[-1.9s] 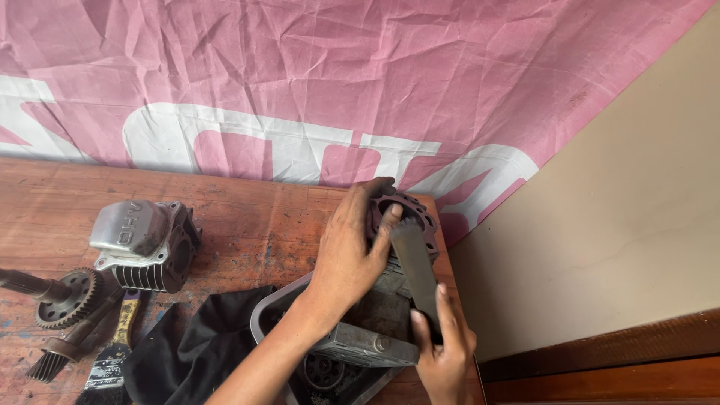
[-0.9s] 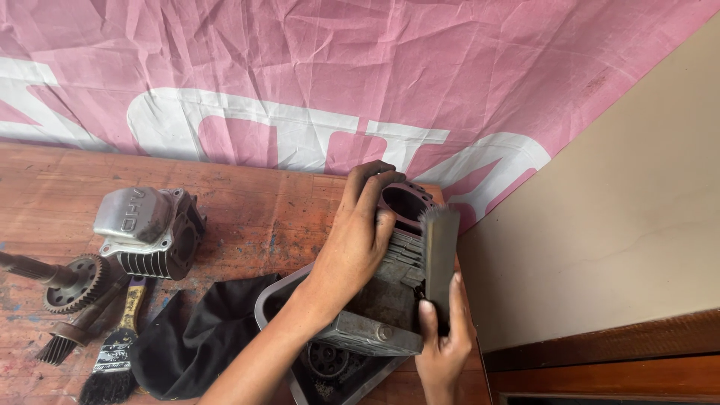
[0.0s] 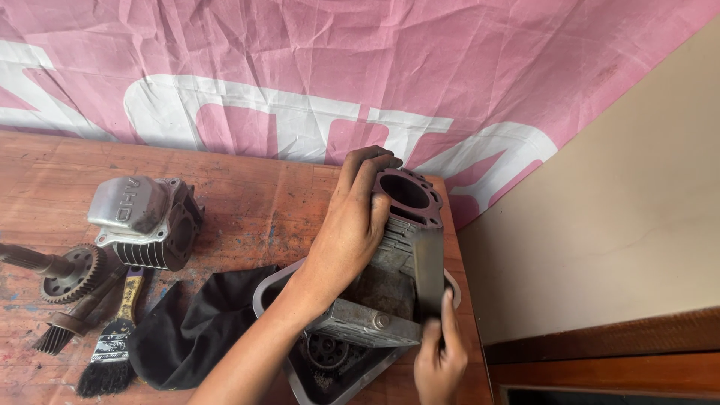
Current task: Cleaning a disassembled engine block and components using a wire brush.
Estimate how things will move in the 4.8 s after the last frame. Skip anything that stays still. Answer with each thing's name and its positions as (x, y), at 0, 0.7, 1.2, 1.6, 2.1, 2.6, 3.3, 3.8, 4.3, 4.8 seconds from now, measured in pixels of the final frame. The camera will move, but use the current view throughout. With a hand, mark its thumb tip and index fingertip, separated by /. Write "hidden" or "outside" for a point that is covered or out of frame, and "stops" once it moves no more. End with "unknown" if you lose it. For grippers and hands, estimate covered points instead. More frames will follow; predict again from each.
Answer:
wire brush with long grey handle: (430, 287) (425, 255) (426, 253) (426, 301) (424, 277) (429, 268) (434, 274) (436, 270) (440, 257) (445, 276)
left hand: (380, 195)/(393, 162) (372, 187)/(382, 160) (382, 195)/(391, 166) (373, 191)/(385, 163) (371, 189)/(381, 162) (375, 191)/(386, 166) (382, 192)/(388, 166) (359, 179)/(374, 153) (404, 183)/(378, 153) (392, 206)/(393, 167)
right hand: (429, 321)/(445, 294) (424, 295)/(446, 292) (422, 294)/(443, 293) (421, 339)/(438, 335) (423, 318)/(445, 311) (425, 307)/(447, 301) (426, 316)/(441, 312) (439, 310)/(443, 300) (423, 326)/(439, 296) (433, 332)/(444, 309)

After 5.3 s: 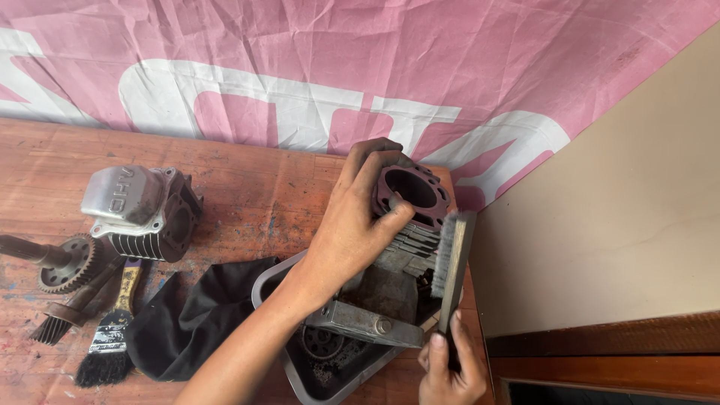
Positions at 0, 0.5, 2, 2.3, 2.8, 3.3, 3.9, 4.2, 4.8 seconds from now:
wire brush with long grey handle: (452, 279) (454, 277) (449, 285) (440, 305) (462, 215) (467, 222) (461, 249) (464, 229) (450, 232)
right hand: (438, 338)/(451, 315) (435, 339)/(451, 312) (428, 342)/(441, 317) (423, 363)/(434, 339) (444, 278)/(466, 253) (451, 287)/(471, 262) (439, 309)/(462, 288) (448, 293)/(468, 267) (437, 301)/(456, 272)

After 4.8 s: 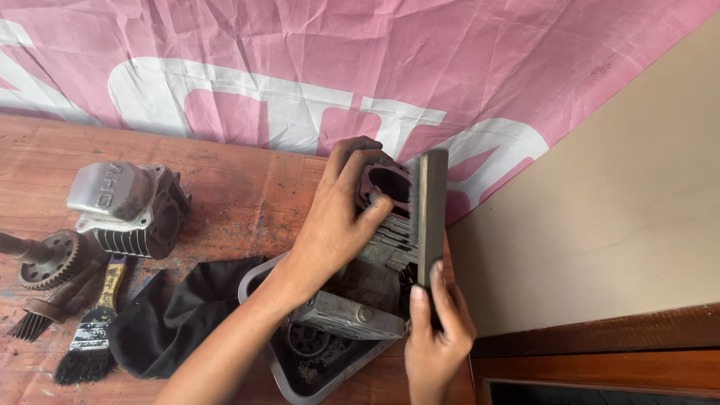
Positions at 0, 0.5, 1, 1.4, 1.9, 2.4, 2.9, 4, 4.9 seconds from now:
wire brush with long grey handle: (430, 225) (423, 229) (425, 238) (433, 244) (437, 225) (432, 242) (432, 244) (434, 241) (423, 296)
right hand: (416, 292)/(435, 264) (411, 287)/(429, 269) (409, 291)/(429, 275) (413, 294)/(432, 277) (414, 282)/(444, 252) (413, 297)/(440, 271) (416, 298)/(443, 271) (413, 295)/(442, 268) (406, 345)/(423, 319)

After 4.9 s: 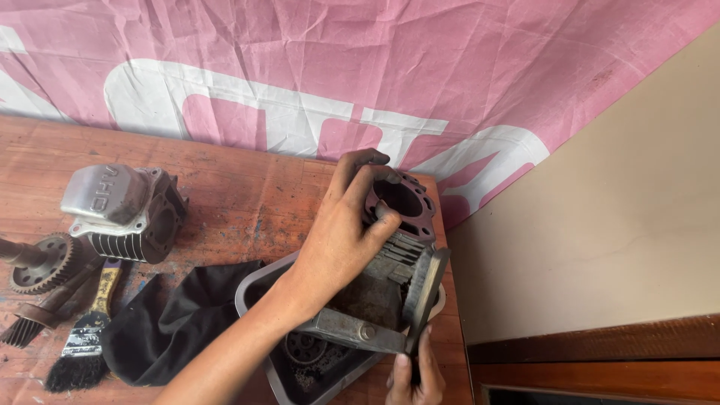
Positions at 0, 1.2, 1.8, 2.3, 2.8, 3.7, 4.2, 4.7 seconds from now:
wire brush with long grey handle: (423, 307) (428, 275) (439, 247) (436, 264) (432, 276) (448, 262) (442, 252) (447, 248)
right hand: (405, 357)/(423, 331) (409, 330)/(435, 297) (416, 302)/(446, 275) (411, 320)/(439, 291) (407, 333)/(433, 299) (424, 321)/(450, 293) (417, 309)/(445, 281) (423, 305)/(452, 276)

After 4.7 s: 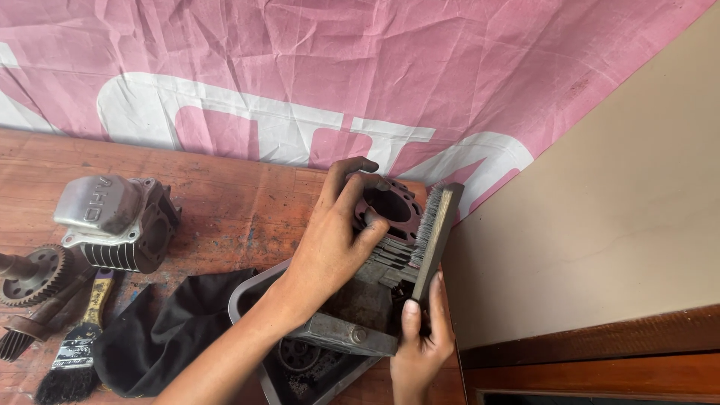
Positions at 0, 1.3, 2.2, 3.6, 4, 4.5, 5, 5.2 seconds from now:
wire brush with long grey handle: (433, 249) (412, 298) (425, 249) (410, 301) (414, 290) (418, 282) (422, 268) (409, 306)
right hand: (411, 305)/(438, 276) (396, 352)/(416, 322) (405, 305)/(432, 281) (383, 342)/(410, 323) (391, 343)/(415, 315) (400, 339)/(422, 302) (402, 324)/(428, 297) (393, 352)/(413, 327)

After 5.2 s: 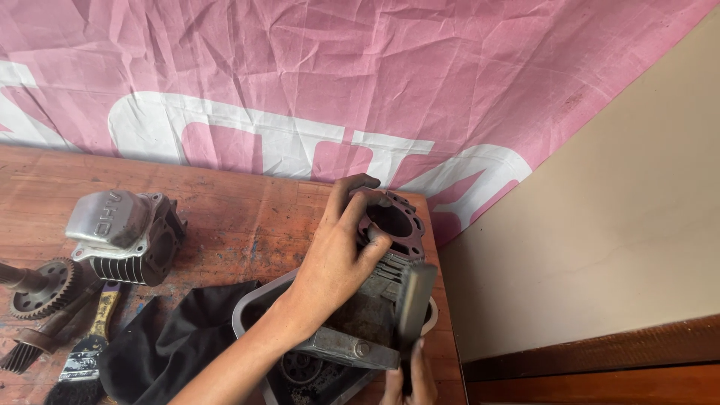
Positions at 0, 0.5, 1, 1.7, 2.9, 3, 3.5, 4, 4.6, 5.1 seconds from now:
wire brush with long grey handle: (412, 318) (413, 320) (412, 320) (418, 298) (425, 277) (427, 276) (430, 261) (426, 259) (415, 263) (406, 281)
left hand: (383, 238)/(385, 199) (383, 238)/(384, 200) (383, 238)/(385, 199) (385, 239)/(385, 201) (381, 235)/(384, 199) (382, 236)/(385, 198) (381, 237)/(386, 224) (379, 234)/(386, 231) (375, 233)/(382, 232) (359, 223)/(364, 178)
right hand: (396, 366)/(416, 340) (400, 364)/(419, 338) (399, 367)/(418, 339) (405, 353)/(428, 322) (407, 332)/(433, 305) (409, 332)/(434, 305) (417, 316)/(437, 285) (414, 311)/(434, 280) (400, 318)/(429, 294) (397, 315)/(419, 295)

